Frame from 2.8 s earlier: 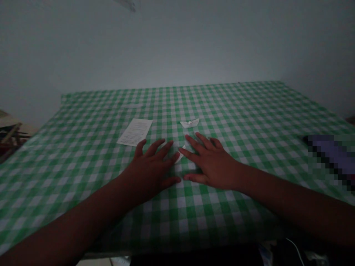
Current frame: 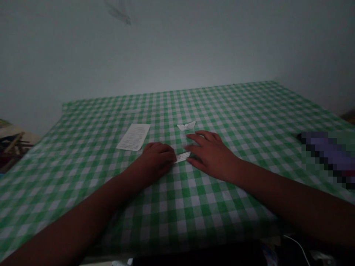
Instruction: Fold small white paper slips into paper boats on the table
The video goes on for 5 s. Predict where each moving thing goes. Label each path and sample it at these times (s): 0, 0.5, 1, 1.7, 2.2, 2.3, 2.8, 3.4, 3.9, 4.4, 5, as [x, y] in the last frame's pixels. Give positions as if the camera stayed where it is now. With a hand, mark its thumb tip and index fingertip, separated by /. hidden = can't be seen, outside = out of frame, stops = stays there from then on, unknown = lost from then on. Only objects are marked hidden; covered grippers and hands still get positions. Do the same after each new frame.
small white paper boat: [182, 157] [183, 158] [181, 158] [182, 157] [181, 158] [182, 158] [181, 157] [180, 158] [180, 158] [178, 159] [179, 148]
small white paper boat: [186, 126] [186, 126] [186, 126] [186, 126] [186, 127] [185, 127] [188, 126] [186, 126] [178, 134] [174, 149] [173, 152]
left hand: [172, 162]/[176, 162] [171, 163]/[179, 162] [169, 163]/[178, 160] [175, 163]/[179, 159] [174, 163]/[180, 160] [174, 163]/[180, 160] [174, 162]/[179, 160] [170, 158]/[175, 154] [167, 153]/[170, 146] [168, 155]/[174, 149] [168, 155]/[174, 150]
right hand: [189, 159]/[185, 150] [190, 158]/[185, 156] [188, 160]/[185, 160] [190, 142]/[187, 132] [191, 144]/[187, 135] [191, 144]/[187, 137] [194, 141]/[190, 134] [196, 142]/[189, 137] [192, 148]/[182, 140] [187, 161]/[181, 151] [189, 152]/[188, 154]

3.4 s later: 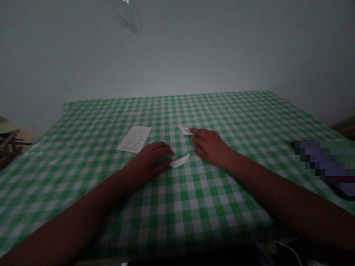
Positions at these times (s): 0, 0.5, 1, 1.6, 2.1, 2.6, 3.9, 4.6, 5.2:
small white paper boat: [180, 161] [180, 161] [178, 162] [180, 151] [181, 152] [182, 152] [185, 155] [185, 156] [183, 153]
small white paper boat: [186, 131] [179, 138] [175, 152] [174, 155] [180, 162] [182, 161] [185, 166] [185, 166] [185, 163]
left hand: [171, 161]/[175, 157] [167, 156]/[171, 149] [168, 157]/[174, 152] [169, 158]/[174, 153] [172, 162]/[174, 145] [174, 161]/[174, 144] stops
right hand: [196, 146]/[189, 141] [191, 151]/[182, 143] [187, 164]/[181, 155] [189, 156]/[188, 158] [189, 156]/[187, 157] [191, 155]/[189, 158] [190, 157]/[190, 159] [191, 157]/[191, 161] [194, 158]/[190, 165]

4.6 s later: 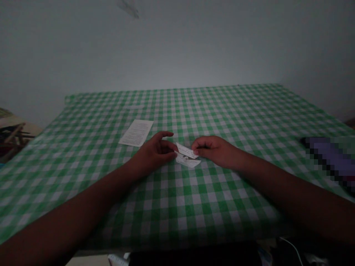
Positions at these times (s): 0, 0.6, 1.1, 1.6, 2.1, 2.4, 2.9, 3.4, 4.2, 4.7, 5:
small white paper boat: [187, 151] [186, 147] [185, 149] [185, 152] [186, 153] [187, 153] [189, 154] [191, 155] [190, 159] stops
small white paper boat: [187, 161] [187, 157] [187, 157] [187, 158] [188, 159] [187, 159] [187, 160] [188, 162] [189, 167] stops
left hand: [177, 156]/[174, 137] [178, 154]/[174, 137] [176, 154]/[175, 141] [176, 157]/[178, 143] stops
right hand: [194, 152]/[193, 156] [197, 153]/[192, 159] [198, 154]/[194, 160] [192, 155]/[193, 160] [193, 153]/[191, 154] [194, 156]/[192, 156] [195, 157]/[193, 160] [195, 155]/[193, 159] [191, 159]/[191, 164] [191, 164]/[191, 168] [189, 163]/[189, 167]

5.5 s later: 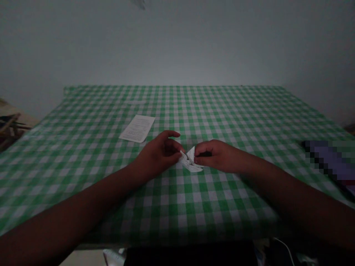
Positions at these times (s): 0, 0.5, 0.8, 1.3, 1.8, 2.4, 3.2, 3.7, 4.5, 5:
small white paper boat: [192, 156] [190, 152] [188, 153] [189, 154] [189, 153] [189, 152] [188, 152] [187, 149] [186, 141] [189, 134]
small white paper boat: [190, 166] [188, 157] [186, 156] [188, 157] [188, 158] [189, 156] [188, 155] [187, 153] [186, 143] [187, 136]
left hand: [183, 156]/[180, 138] [182, 157]/[184, 143] [180, 159]/[190, 151] [182, 161]/[187, 157] [184, 163]/[187, 159] [180, 158]/[185, 157] [180, 156]/[185, 157] [178, 154]/[180, 153] [172, 148]/[176, 139] [167, 145]/[164, 136]
right hand: [193, 162]/[193, 166] [194, 156]/[190, 155] [192, 157]/[187, 156] [193, 161]/[191, 159] [193, 162]/[192, 159] [194, 159]/[191, 157] [194, 155]/[192, 154] [194, 154]/[191, 151] [196, 148]/[194, 148] [193, 141]/[192, 140]

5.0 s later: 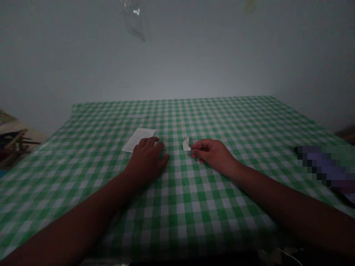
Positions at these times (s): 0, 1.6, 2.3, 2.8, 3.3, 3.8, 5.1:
small white paper boat: [187, 144] [185, 134] stops
small white paper boat: [186, 146] [184, 136] stops
white printed paper slip: [139, 137] [141, 135] [145, 138] [147, 137] [176, 154] [182, 159] [190, 168]
left hand: [167, 155]/[164, 147] [141, 145]/[143, 151] [142, 147]/[139, 152] [145, 147]/[141, 152] [171, 167]/[169, 172] [185, 178]/[183, 176] [178, 182]/[182, 160]
right hand: [192, 151]/[191, 150] [187, 169]/[181, 156] [187, 170]/[182, 160] [187, 169]/[182, 159] [191, 167]/[191, 171] [190, 171]/[179, 167] [204, 159]/[198, 165]

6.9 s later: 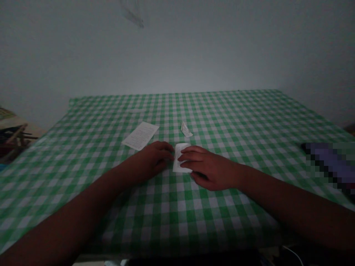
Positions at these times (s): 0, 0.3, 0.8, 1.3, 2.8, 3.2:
left hand: [167, 162]/[174, 164] [165, 163]/[174, 164] [163, 165]/[175, 164] [164, 165]/[174, 165] [164, 167]/[173, 166] [171, 161]/[175, 152]
right hand: [193, 176]/[180, 170] [192, 181]/[177, 171] stops

